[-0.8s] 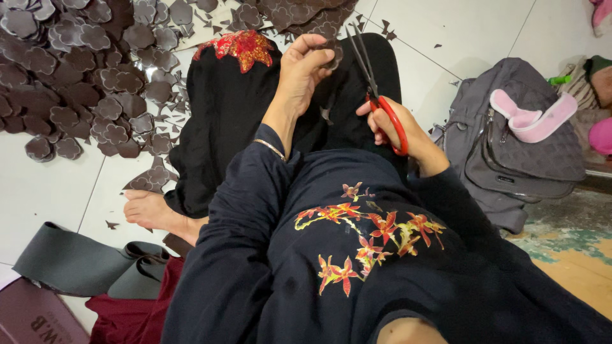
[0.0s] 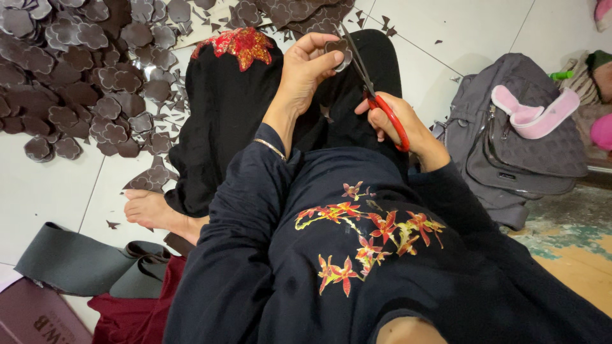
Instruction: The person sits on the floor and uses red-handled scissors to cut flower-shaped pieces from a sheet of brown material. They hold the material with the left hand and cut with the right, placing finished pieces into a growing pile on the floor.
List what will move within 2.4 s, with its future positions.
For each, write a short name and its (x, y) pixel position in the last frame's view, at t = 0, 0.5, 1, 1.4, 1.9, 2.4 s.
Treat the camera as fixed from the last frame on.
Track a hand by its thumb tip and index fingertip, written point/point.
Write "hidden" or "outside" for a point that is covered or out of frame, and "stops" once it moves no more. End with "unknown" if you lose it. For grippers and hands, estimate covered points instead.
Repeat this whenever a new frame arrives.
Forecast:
red-handled scissors: (372, 95) (372, 93) (373, 93) (374, 94) (381, 86) (383, 83)
brown flower-shaped cutout: (338, 54) (338, 54) (339, 56) (340, 56) (329, 51) (325, 33)
left hand: (339, 54)/(335, 40) (339, 55)/(336, 40) (340, 55)/(339, 42) (340, 56)/(338, 42) (320, 50)/(332, 33) (315, 39)/(300, 7)
right hand: (370, 109)/(361, 112) (379, 105)/(361, 115) (382, 106)/(368, 119) (383, 108)/(370, 122) (403, 88)/(368, 112) (407, 79)/(369, 107)

